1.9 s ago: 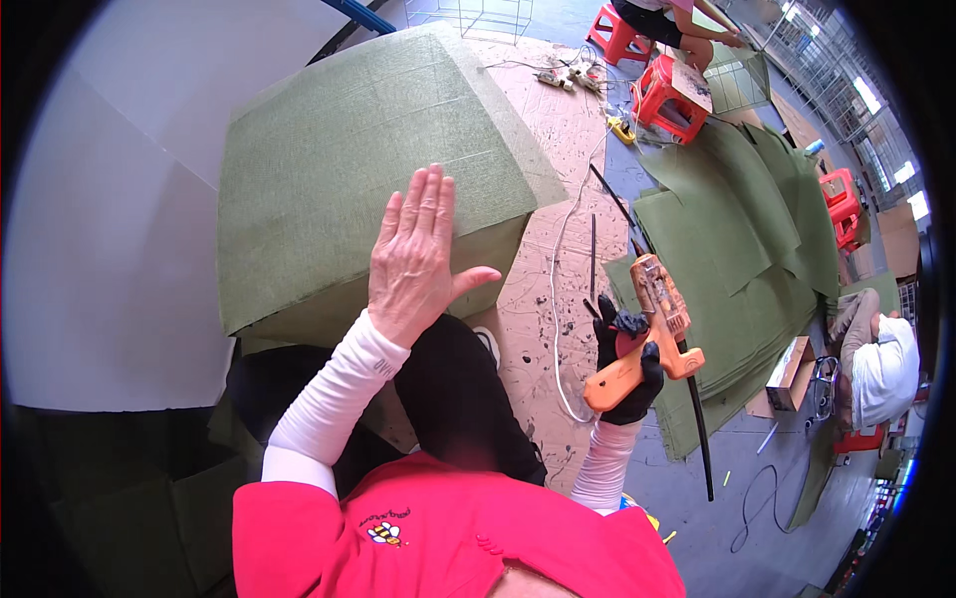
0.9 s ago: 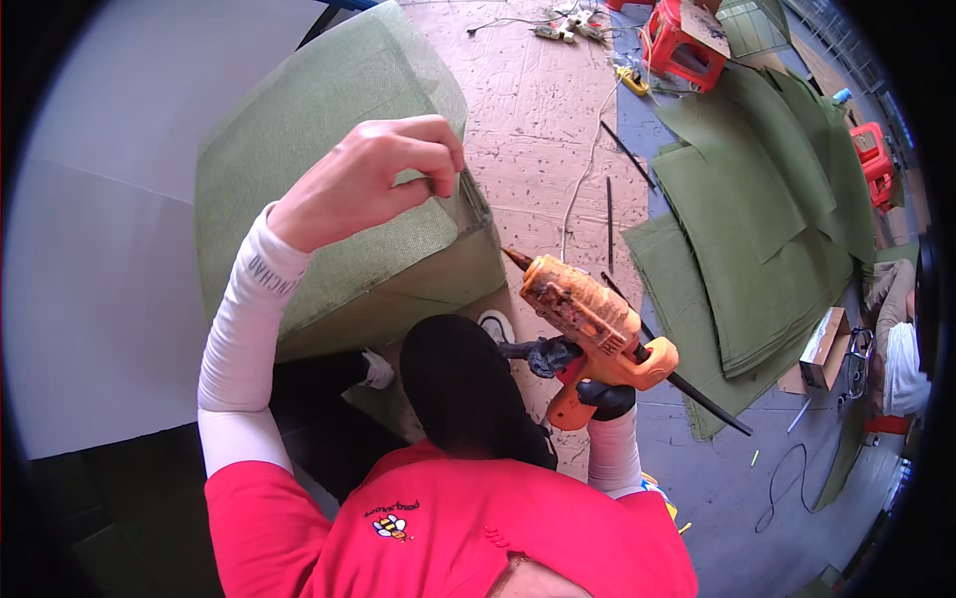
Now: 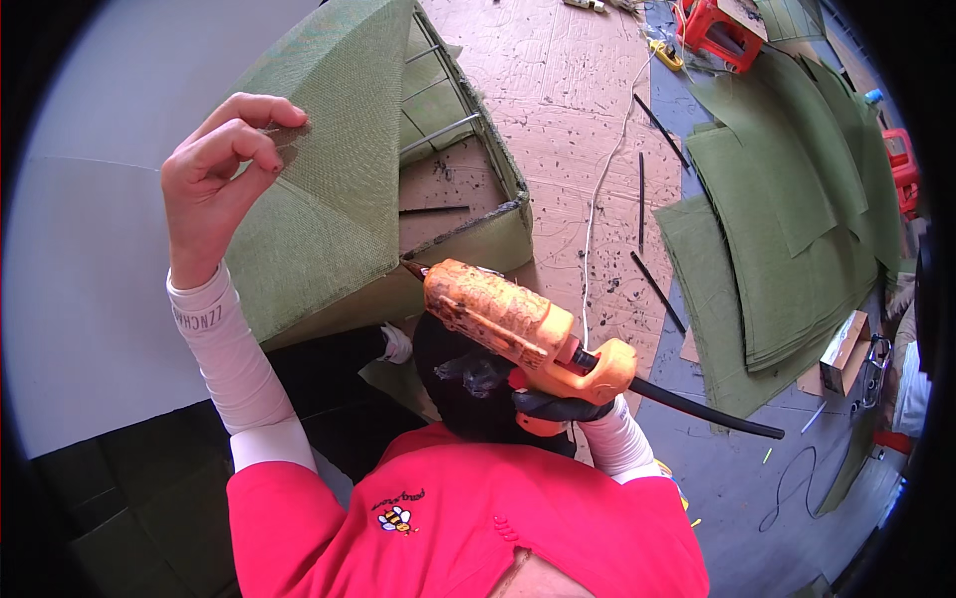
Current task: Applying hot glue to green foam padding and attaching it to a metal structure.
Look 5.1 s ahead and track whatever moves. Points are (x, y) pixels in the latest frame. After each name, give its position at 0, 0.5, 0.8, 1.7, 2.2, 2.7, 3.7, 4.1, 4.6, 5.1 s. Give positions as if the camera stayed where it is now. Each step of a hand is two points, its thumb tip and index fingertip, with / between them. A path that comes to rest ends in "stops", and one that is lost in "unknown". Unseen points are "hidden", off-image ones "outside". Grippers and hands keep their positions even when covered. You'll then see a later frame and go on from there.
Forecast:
orange hot glue gun: (523, 330) (514, 334) (505, 336) (505, 340) (505, 339) (518, 340) (529, 337) (539, 335) (518, 338) (533, 336)
left hand: (276, 162)/(267, 170) (269, 167)/(260, 175) (266, 165)/(258, 175) (268, 158)/(262, 165) (270, 171)/(264, 178) (278, 168)/(270, 176) (284, 173)/(277, 181) (286, 169)/(280, 177) stops
right hand: (511, 401)/(506, 367) (498, 411)/(498, 352) (496, 426)/(486, 367) (491, 411)/(484, 375) (486, 404)/(477, 378) (497, 404)/(486, 384) (504, 400)/(491, 383) (506, 400)/(494, 380) (493, 402)/(481, 373) (497, 407)/(490, 368)

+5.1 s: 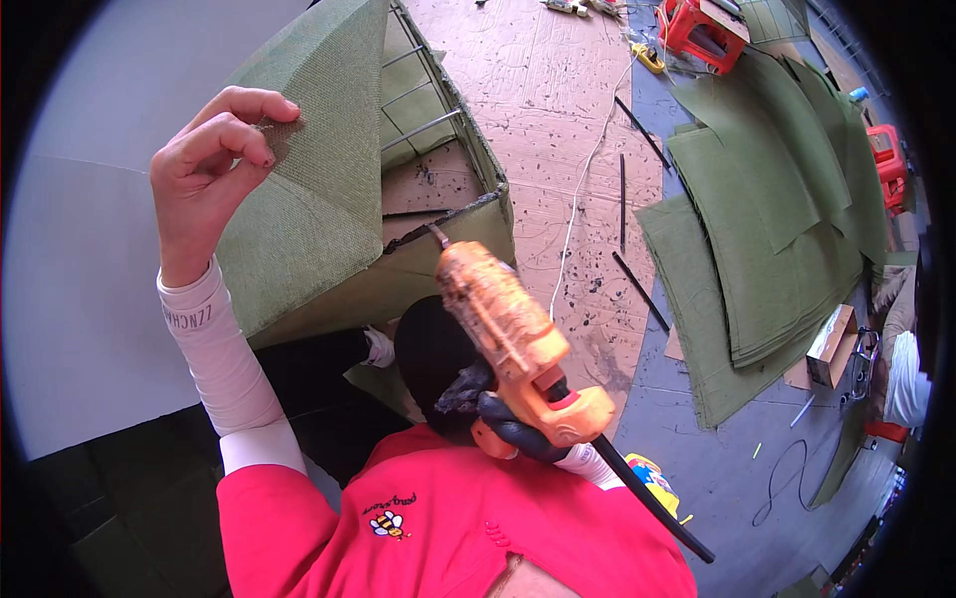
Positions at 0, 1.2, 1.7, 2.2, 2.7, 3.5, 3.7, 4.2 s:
orange hot glue gun: (517, 333) (569, 317) (586, 306) (598, 297) (598, 302) (591, 304) (538, 324) (602, 270)
left hand: (268, 156)/(259, 163) (274, 156)/(267, 162) (278, 157)/(268, 162) (282, 158)/(271, 163) (285, 158)/(278, 163) (291, 156)/(281, 162) (292, 156)/(282, 161) (304, 151)/(294, 159)
right hand: (482, 409)/(473, 368) (507, 395)/(505, 347) (522, 388)/(520, 346) (549, 384)/(546, 334) (552, 387)/(550, 336) (533, 383)/(528, 348) (514, 410)/(506, 377) (569, 352)/(553, 314)

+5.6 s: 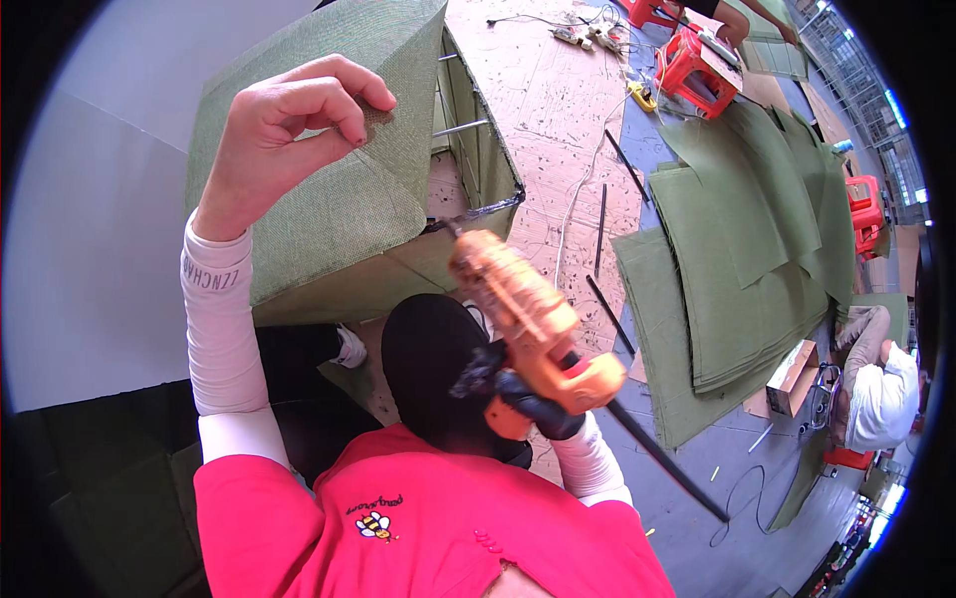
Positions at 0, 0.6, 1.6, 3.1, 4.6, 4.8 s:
orange hot glue gun: (529, 318) (592, 304) (565, 352) stops
left hand: (350, 135)/(347, 141) (403, 150)/(400, 152) (527, 181)/(538, 174) (453, 400)/(456, 377) (504, 269)/(454, 145) (548, 263)/(521, 138)
right hand: (504, 389)/(508, 343) (568, 321)/(579, 306) (589, 266)/(590, 253) (591, 149)/(600, 129) (559, 197)/(605, 131) (591, 205)/(621, 145)

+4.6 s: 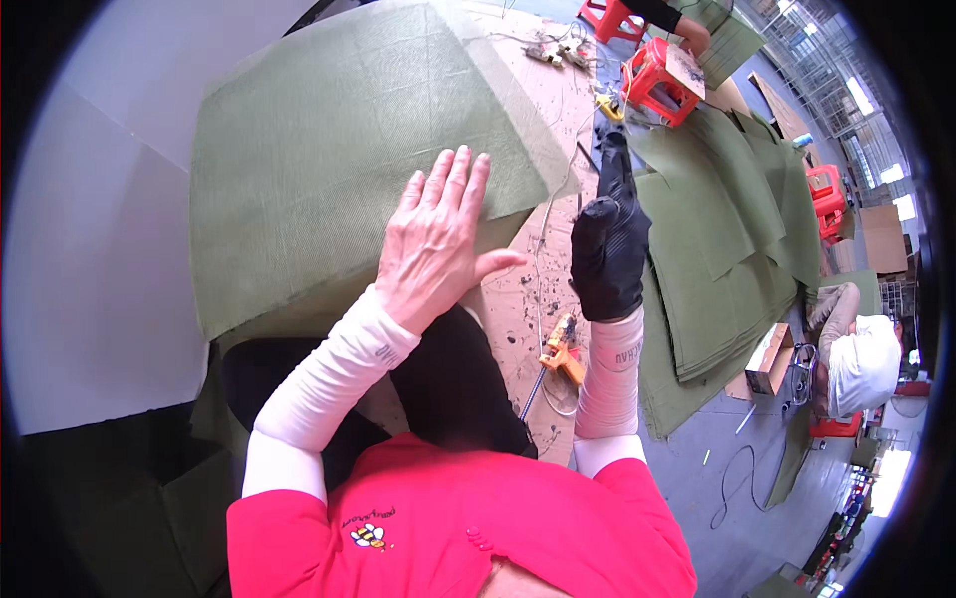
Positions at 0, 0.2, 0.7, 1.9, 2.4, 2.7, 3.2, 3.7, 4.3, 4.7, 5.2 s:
left hand: (527, 261)/(480, 149) (561, 256)/(538, 145) (533, 332)/(539, 286) (336, 311)/(281, 268) (319, 310)/(276, 272) (317, 311)/(276, 273) (316, 312)/(279, 273) (320, 325)/(262, 285) (275, 323)/(226, 294) (279, 331)/(231, 299) (313, 316)/(260, 270)
right hand: (585, 192)/(617, 138) (612, 198)/(624, 151) (550, 147)/(584, 110) (291, 297)/(289, 183) (451, 152)/(511, 78) (556, 161)/(595, 107) (375, 163)/(418, 82) (344, 214)/(387, 118) (236, 272)/(239, 188) (239, 277)/(244, 186) (255, 285)/(276, 179)

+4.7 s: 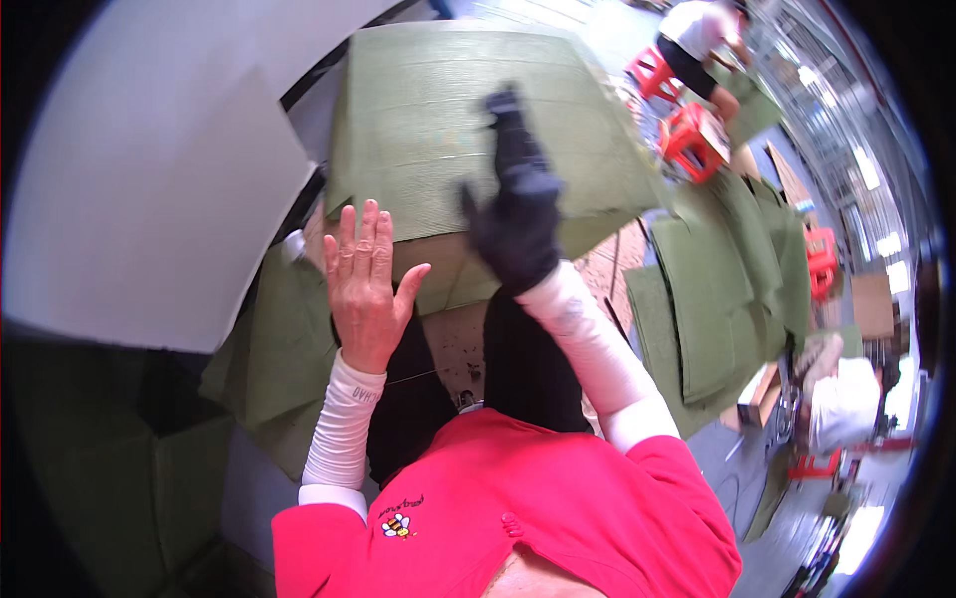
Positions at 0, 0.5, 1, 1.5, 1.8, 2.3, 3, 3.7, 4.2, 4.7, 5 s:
wire frame box covered in green padding: (481, 155) (481, 155) (481, 155) (481, 155) (481, 155) (481, 155) (493, 157) (479, 121) (489, 120) (523, 138) (521, 140)
left hand: (412, 265)/(385, 214) (455, 258)/(431, 195) (534, 251)/(514, 177) (535, 242)/(514, 177) (520, 244)/(491, 177) (478, 246)/(425, 179) (293, 140)/(335, 137) (357, 164)/(379, 154) (293, 87)/(330, 86) (323, 133)/(366, 125) (343, 121)/(350, 127)
right hand: (445, 184)/(487, 110) (442, 202)/(498, 120) (605, 136)/(659, 110) (578, 161)/(625, 119) (537, 168)/(590, 112) (482, 223)/(524, 144) (629, 225)/(627, 212) (644, 120)/(626, 112) (520, 260)/(566, 220) (598, 247)/(618, 226) (627, 291)/(648, 279)

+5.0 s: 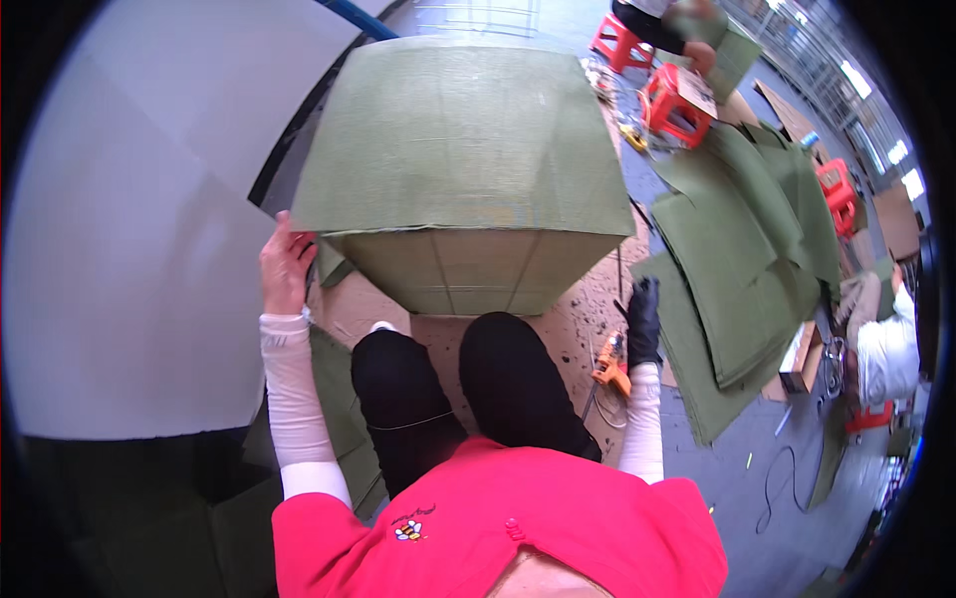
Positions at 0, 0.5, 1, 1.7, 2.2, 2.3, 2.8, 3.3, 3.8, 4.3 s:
left hand: (285, 219)/(295, 221) (297, 218)/(301, 229) (350, 258)/(349, 266) (343, 274)/(329, 259) (360, 235)/(337, 209) (358, 231)/(337, 202) (298, 254)/(292, 242) (619, 385)/(618, 362) (617, 413)/(623, 407) (568, 392)/(580, 383)
right hand: (627, 298)/(647, 279) (619, 341)/(629, 327) (608, 355)/(612, 329) (597, 368)/(608, 348) (603, 369)/(606, 354) (604, 369)/(603, 353) (592, 366)/(588, 367) (706, 319)/(658, 261) (686, 343)/(673, 336) (590, 393)/(583, 413)

